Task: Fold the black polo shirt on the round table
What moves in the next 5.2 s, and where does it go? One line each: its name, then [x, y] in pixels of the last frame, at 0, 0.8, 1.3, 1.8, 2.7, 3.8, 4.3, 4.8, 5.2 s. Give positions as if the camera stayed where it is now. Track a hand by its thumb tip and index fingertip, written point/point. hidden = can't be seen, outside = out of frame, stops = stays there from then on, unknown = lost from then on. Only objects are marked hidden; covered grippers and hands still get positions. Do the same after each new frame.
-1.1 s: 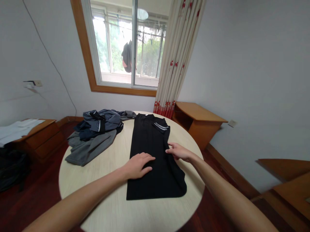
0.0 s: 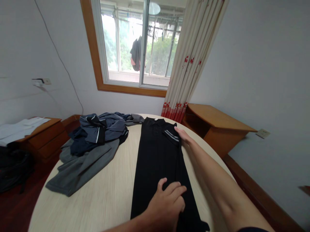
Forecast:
black polo shirt: [159, 168] [159, 167] [157, 164] [158, 170] [158, 170] [160, 172] [161, 175] [162, 183] [162, 183]
left hand: [183, 217]/[181, 210] outside/[179, 228] [173, 210]/[179, 193] [179, 220]/[181, 190] outside outside outside [162, 212]/[163, 189] outside/[177, 215]
right hand: [173, 126]/[171, 130] [158, 131]/[159, 128] [157, 126]/[162, 122] unknown

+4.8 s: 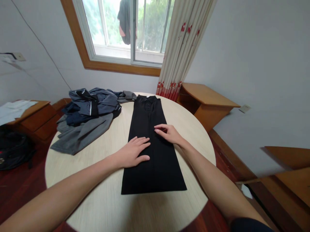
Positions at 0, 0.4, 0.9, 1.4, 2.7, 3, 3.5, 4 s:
black polo shirt: [151, 140] [151, 140] [151, 140] [152, 145] [152, 135] [152, 141] [150, 151] [150, 152]
left hand: [151, 158]/[152, 146] [157, 189]/[162, 160] [129, 137]/[134, 135] [134, 150]/[138, 151] [134, 152]/[128, 150] [135, 162]/[129, 161] [132, 121]/[125, 125] [133, 119]/[129, 122]
right hand: [155, 131]/[153, 129] [156, 133]/[156, 124] [170, 130]/[163, 126] [169, 149]/[162, 145] [173, 147]/[176, 145] [176, 159]/[178, 157] [164, 119]/[165, 116] [162, 120]/[163, 113]

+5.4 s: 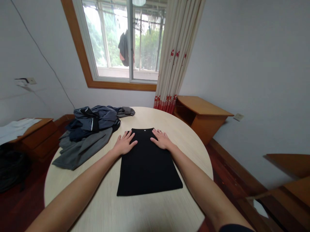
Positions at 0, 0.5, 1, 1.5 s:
black polo shirt: [148, 162] [148, 162] [145, 150] [145, 149]
left hand: [137, 141]/[135, 134] [132, 153]/[130, 144] [146, 152]/[148, 145] [127, 150]/[133, 144]
right hand: [150, 139]/[151, 131] [161, 145]/[161, 138] [147, 143]/[146, 134] [160, 140]/[156, 135]

